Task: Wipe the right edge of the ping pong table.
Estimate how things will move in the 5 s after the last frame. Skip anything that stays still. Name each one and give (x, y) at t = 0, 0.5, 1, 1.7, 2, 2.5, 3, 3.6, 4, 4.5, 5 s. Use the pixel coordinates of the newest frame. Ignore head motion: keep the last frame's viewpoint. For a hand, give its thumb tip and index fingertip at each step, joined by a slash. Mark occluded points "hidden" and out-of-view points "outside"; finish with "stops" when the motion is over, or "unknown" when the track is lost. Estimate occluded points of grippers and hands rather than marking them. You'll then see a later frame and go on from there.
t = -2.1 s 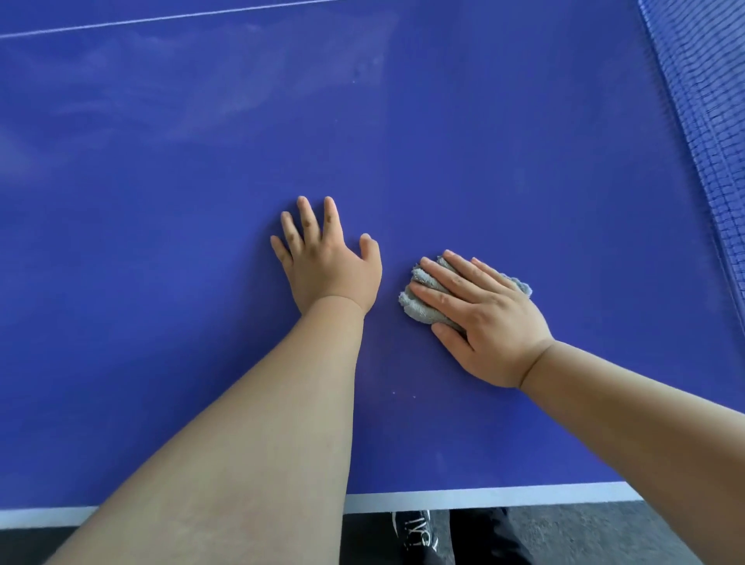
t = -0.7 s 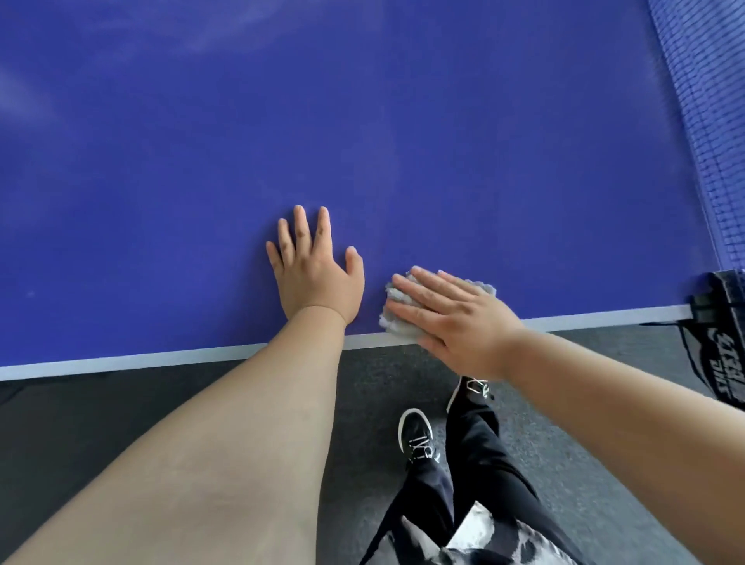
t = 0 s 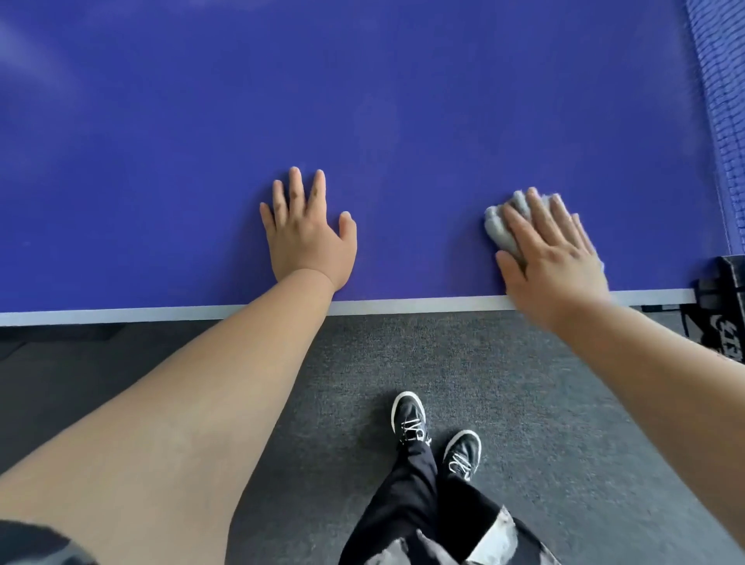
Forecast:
gray cleaning cloth: (526, 230) (437, 243) (474, 217) (317, 266) (343, 236) (364, 188) (428, 161) (417, 102) (379, 97) (360, 102) (313, 79)
left hand: (339, 215)/(313, 178) (341, 214)/(315, 176) (334, 221)/(322, 181) (238, 249)/(229, 208) (238, 249)/(229, 209) (235, 247)/(228, 209) (230, 169)/(224, 133) (247, 155)/(234, 125) (240, 152)/(235, 125) (259, 122)/(249, 91) (260, 64)/(240, 38)
right hand: (500, 254)/(506, 209) (422, 267)/(418, 222) (449, 230)/(462, 186) (302, 290)/(301, 248) (314, 247)/(334, 206) (334, 195)/(360, 157) (399, 160)/(437, 129) (382, 99)/(416, 70) (358, 113)/(372, 69) (343, 116)/(349, 77) (297, 101)/(294, 73)

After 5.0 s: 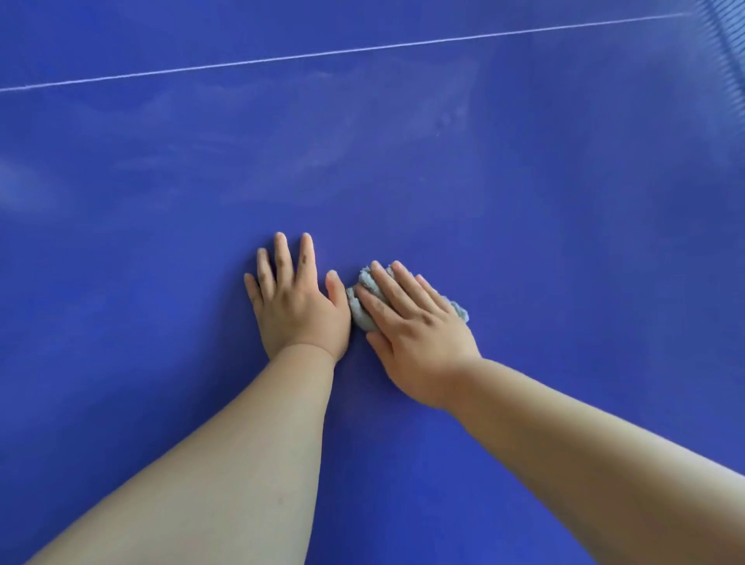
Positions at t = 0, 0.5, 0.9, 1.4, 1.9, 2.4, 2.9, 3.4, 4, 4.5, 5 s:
gray cleaning cloth: (393, 298) (393, 284) (449, 217) (449, 192) (454, 183) (480, 168) (476, 126) (449, 151) (462, 84) (413, 120) (414, 178)
left hand: (326, 274)/(299, 239) (331, 272)/(301, 240) (336, 276)/(300, 241) (337, 272)/(300, 239) (337, 272)/(302, 239) (341, 211)/(304, 185) (348, 176)/(297, 157) (350, 173)/(299, 155) (348, 174)/(299, 154) (349, 172)/(300, 154) (344, 167)/(296, 152)
right hand: (378, 329)/(368, 287) (370, 309)/(365, 271) (415, 236)/(426, 194) (408, 209)/(422, 168) (422, 195)/(435, 156) (453, 178)/(467, 137) (452, 136)/(464, 96) (436, 171)/(432, 132) (443, 104)/(449, 58) (401, 139)/(388, 100) (402, 199)/(389, 170)

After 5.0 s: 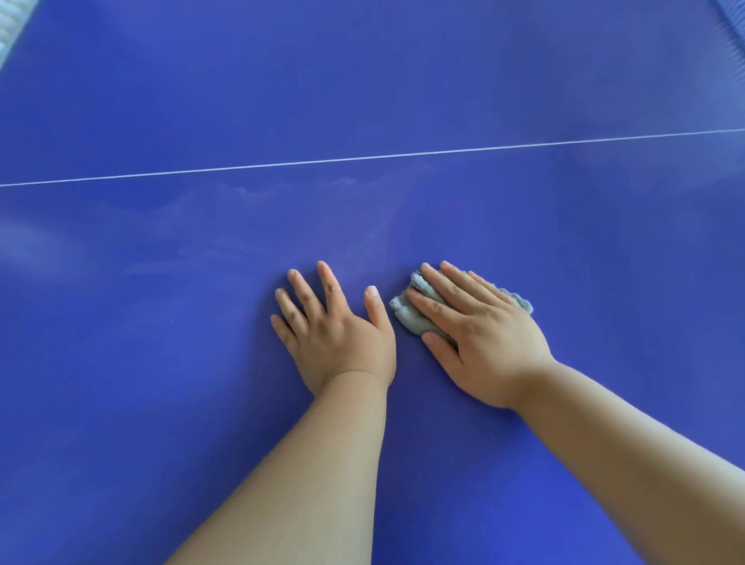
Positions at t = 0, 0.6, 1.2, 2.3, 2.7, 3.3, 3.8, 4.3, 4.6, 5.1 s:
gray cleaning cloth: (445, 306) (441, 214) (386, 241) (387, 357) (387, 276) (376, 332) (470, 301) (426, 419) (373, 513) (368, 495)
left hand: (366, 290)/(316, 265) (325, 308)/(281, 268) (323, 310)/(283, 269) (316, 308)/(286, 268) (281, 472)/(264, 409) (280, 476)/(258, 409) (280, 474)/(258, 409) (281, 473)/(256, 410) (273, 474)/(256, 416) outside
right hand: (431, 331)/(416, 292) (421, 224)/(431, 183) (388, 258)/(366, 221) (374, 384)/(357, 338) (366, 299)/(357, 256) (358, 354)/(351, 306) (467, 321)/(456, 280) (407, 456)/(401, 386) (346, 561)/(336, 485) (327, 537)/(350, 447)

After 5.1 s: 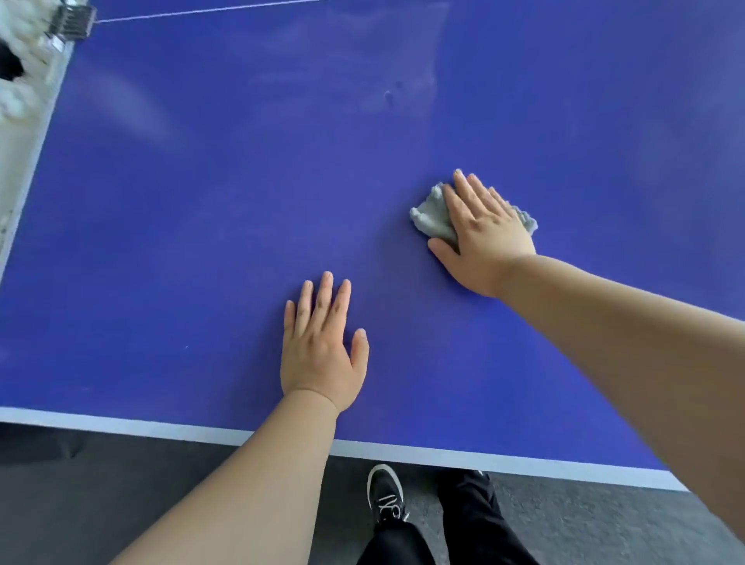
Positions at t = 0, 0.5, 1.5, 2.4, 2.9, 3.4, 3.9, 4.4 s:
gray cleaning cloth: (461, 217) (461, 252) (367, 442) (356, 444) (405, 361) (420, 269) (437, 139) (457, 67)
left hand: (355, 328)/(341, 283) (356, 331)/(341, 285) (298, 382)/(290, 331) (296, 383)/(290, 332) (297, 378)/(293, 330) (352, 207)/(346, 173) (357, 118)/(335, 85) (360, 122)/(339, 88)
right hand: (431, 240)/(446, 191) (432, 280)/(458, 213) (361, 450)/(350, 423) (349, 452)/(361, 391) (377, 383)/(376, 335) (410, 294)/(381, 270) (426, 158)/(419, 117) (437, 82)/(441, 46)

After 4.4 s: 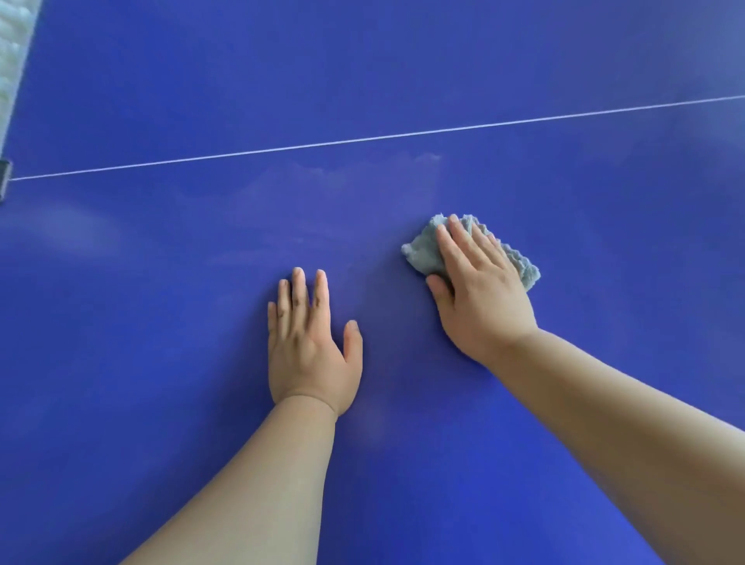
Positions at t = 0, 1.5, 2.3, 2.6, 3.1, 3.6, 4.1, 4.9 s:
gray cleaning cloth: (462, 253) (469, 138) (382, 199) (397, 179) (413, 258) (396, 464) (388, 466) (414, 457)
left hand: (346, 321)/(315, 274) (344, 328)/(312, 281) (344, 329)/(307, 278) (344, 329)/(307, 279) (339, 329)/(306, 277) (302, 435)/(290, 375) (301, 472)/(279, 407) (304, 471)/(279, 406)
right hand: (438, 271)/(440, 225) (445, 149)/(441, 116) (361, 224)/(365, 174) (377, 199)/(378, 151) (405, 277)/(381, 238) (385, 484)/(346, 456) (377, 503)/(340, 460) (412, 471)/(379, 436)

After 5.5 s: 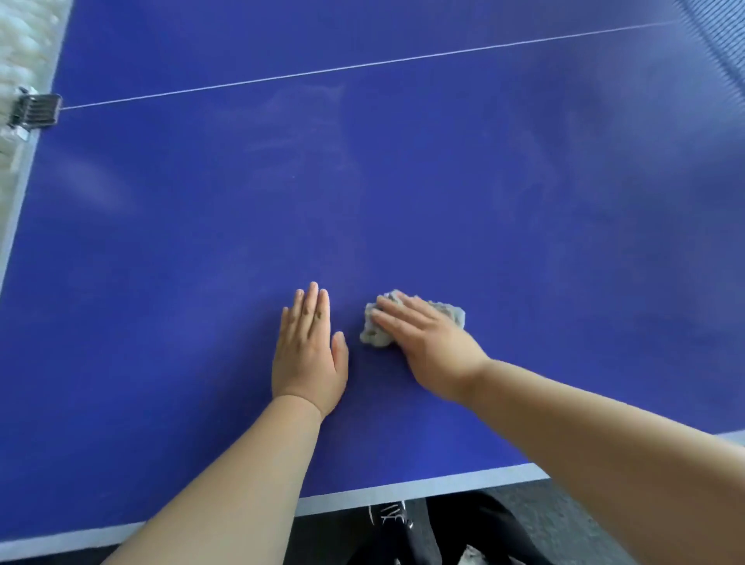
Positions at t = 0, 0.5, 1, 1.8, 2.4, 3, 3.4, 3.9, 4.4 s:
gray cleaning cloth: (407, 319) (405, 400) (409, 416) (426, 377) (428, 351) (353, 503) (363, 425) (355, 381) (361, 343)
left hand: (333, 331)/(317, 293) (337, 368)/(318, 323) (339, 371)/(320, 324) (340, 368)/(319, 322) (338, 367)/(322, 327) (267, 431)/(243, 383) (268, 432)/(244, 384) (265, 433)/(245, 384) (262, 439)/(244, 386)
right hand: (409, 338)/(376, 310) (402, 420)/(369, 392) (393, 441)/(368, 406) (400, 394)/(385, 374) (399, 359)/(386, 335) (345, 540)/(300, 525) (333, 452)/(321, 404) (328, 397)/(327, 349) (333, 356)/(319, 330)

